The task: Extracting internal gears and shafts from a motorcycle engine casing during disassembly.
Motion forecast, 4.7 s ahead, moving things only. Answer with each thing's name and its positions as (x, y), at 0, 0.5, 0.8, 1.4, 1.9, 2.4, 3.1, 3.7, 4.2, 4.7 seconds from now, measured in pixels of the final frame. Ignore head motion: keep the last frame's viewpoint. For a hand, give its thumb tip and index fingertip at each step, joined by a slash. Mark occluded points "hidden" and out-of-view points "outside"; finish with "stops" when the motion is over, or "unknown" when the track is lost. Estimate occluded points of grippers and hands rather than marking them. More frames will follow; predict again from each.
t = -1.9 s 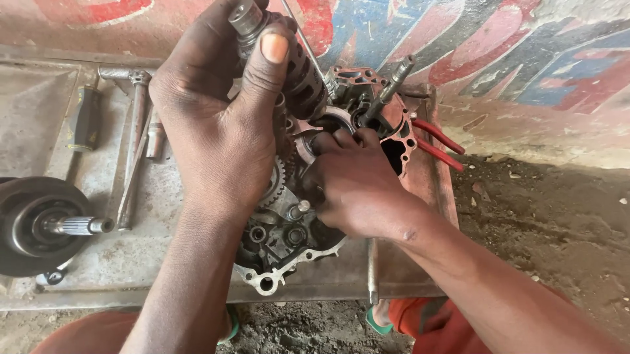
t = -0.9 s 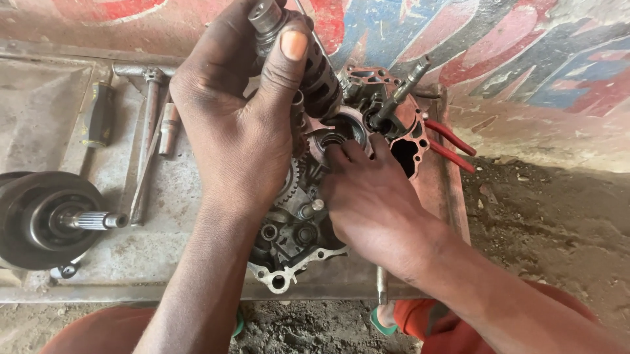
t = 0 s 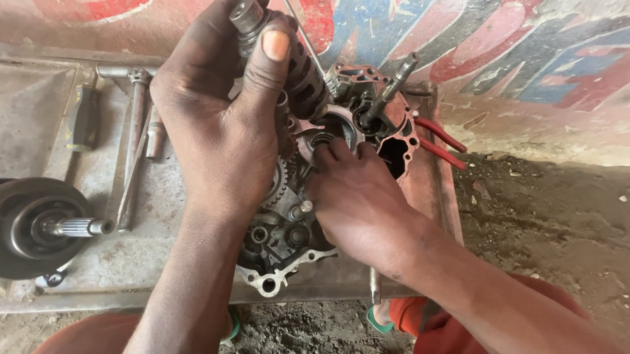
left hand: (281, 28)/(283, 10) (281, 33)/(274, 36) (283, 34)/(276, 24) (281, 33)/(266, 17) (283, 38)/(265, 9) (285, 40)/(264, 7) (281, 40)/(264, 13) stops
right hand: (338, 210)/(327, 206) (336, 210)/(316, 200) (340, 208)/(322, 205) (336, 209)/(316, 202) (339, 208)/(326, 204) (346, 204)/(327, 203) (339, 202)/(320, 202) (382, 139)/(370, 156) (422, 147)/(425, 115) (408, 93)/(407, 86)

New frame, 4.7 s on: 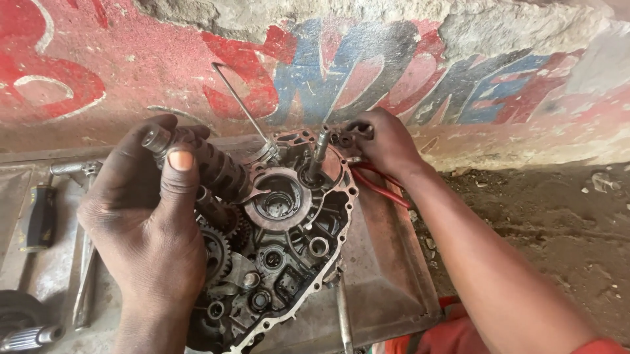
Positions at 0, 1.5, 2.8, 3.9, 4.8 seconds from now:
grooved steel gear shift drum: (207, 165) (190, 165) stops
left hand: (184, 148)/(173, 124) (158, 146)/(156, 125) (164, 146)/(156, 130) stops
right hand: (348, 141)/(346, 134) (280, 261)/(264, 248) (270, 247)/(274, 257) (268, 254)/(261, 264) (271, 252)/(270, 267)

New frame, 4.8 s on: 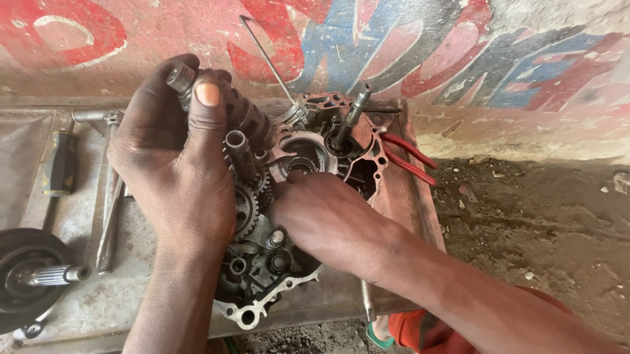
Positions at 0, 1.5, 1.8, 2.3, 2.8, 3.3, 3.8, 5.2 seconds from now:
right hand: (294, 216)/(292, 231) (300, 209)/(295, 229) (310, 209)/(303, 223) (300, 211)/(306, 230) (310, 210)/(302, 225) (305, 208)/(307, 226) (297, 216)/(296, 228) (307, 162)/(298, 185)

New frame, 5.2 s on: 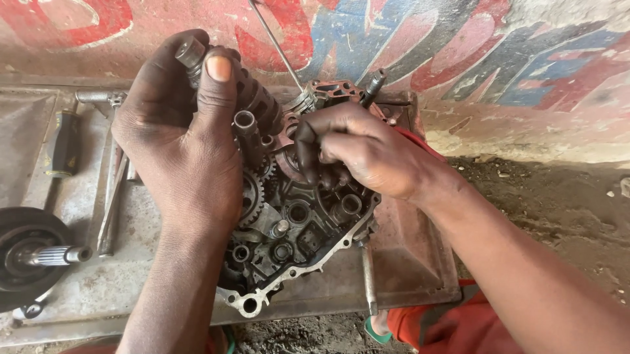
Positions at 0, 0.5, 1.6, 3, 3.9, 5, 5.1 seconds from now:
grooved steel gear shift drum: (242, 89) (241, 91) (242, 95) (349, 136) (344, 138) (351, 142) (350, 144)
small thin wire clip: hidden hidden hidden (387, 129) (374, 132) (386, 145) (383, 146)
left hand: (219, 57)/(211, 49) (214, 60)/(211, 54) (218, 62)/(205, 46) (388, 148)/(386, 110) (379, 149)/(374, 116) (392, 164)/(352, 131) (391, 164)/(353, 132)
right hand: (315, 149)/(305, 173) (312, 206)/(316, 214) (295, 216)/(295, 222) (401, 111)/(385, 104) (378, 129)/(374, 126) (383, 125)/(398, 124) (377, 127)/(388, 127)

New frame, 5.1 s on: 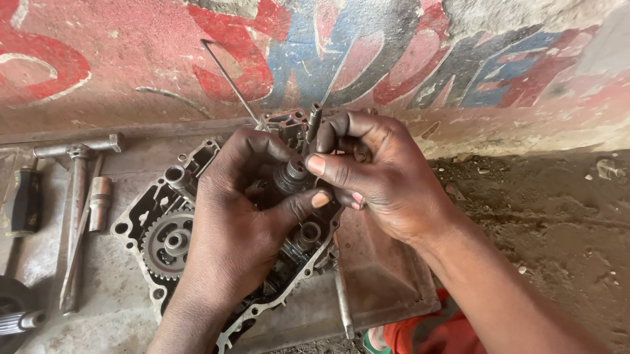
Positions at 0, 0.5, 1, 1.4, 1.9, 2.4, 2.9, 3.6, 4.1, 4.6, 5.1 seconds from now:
grooved steel gear shift drum: (289, 180) (285, 178) (285, 177) (278, 177) (269, 174) (287, 174) (289, 178) (292, 184) (285, 176) (280, 174) (279, 179)
small thin wire clip: (317, 181) hidden hidden hidden hidden hidden (316, 160) hidden hidden hidden hidden
left hand: (332, 194)/(290, 169) (322, 185)/(289, 169) (309, 179)/(304, 172) (308, 176)/(299, 179) (295, 164)/(290, 176) (308, 188)/(302, 149) (321, 194)/(320, 150) (320, 204)/(304, 176) (319, 189)/(296, 166) (314, 185)/(296, 161) (320, 186)/(301, 166)
right hand: (308, 164)/(320, 162) (310, 156)/(308, 144) (305, 163)/(323, 159) (306, 162)/(311, 155) (301, 172)/(299, 158) (309, 157)/(314, 159) (319, 162)/(317, 160) (319, 179)/(309, 169) (303, 168)/(289, 159) (295, 168)/(290, 145) (292, 173)/(292, 174)

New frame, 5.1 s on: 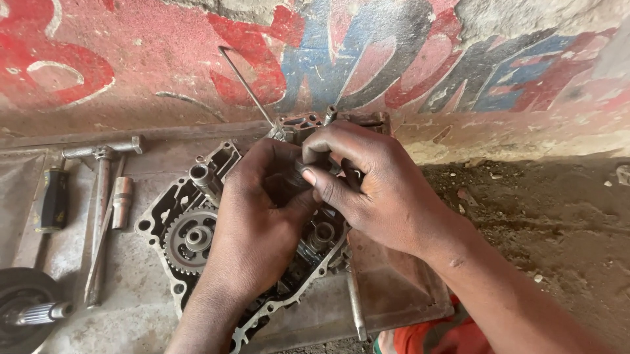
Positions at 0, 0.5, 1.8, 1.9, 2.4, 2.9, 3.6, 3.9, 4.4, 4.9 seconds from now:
small thin wire clip: hidden hidden hidden hidden hidden hidden hidden (369, 142) (402, 110) hidden
left hand: (332, 186)/(314, 166) (327, 188)/(308, 170) (318, 187)/(299, 165) (319, 186)/(298, 165) (319, 187)/(302, 168) (320, 179)/(295, 168) (325, 184)/(298, 171) (325, 184)/(298, 172) (328, 189)/(305, 174) (328, 192)/(309, 174)
right hand: (306, 172)/(306, 173) (319, 161)/(302, 163) (330, 194)/(301, 171) (331, 189)/(300, 170) (327, 190)/(297, 169) (351, 118)/(328, 128) (366, 155)/(349, 133) (380, 140)/(364, 127) (400, 121)/(393, 95) (352, 131)/(350, 131)

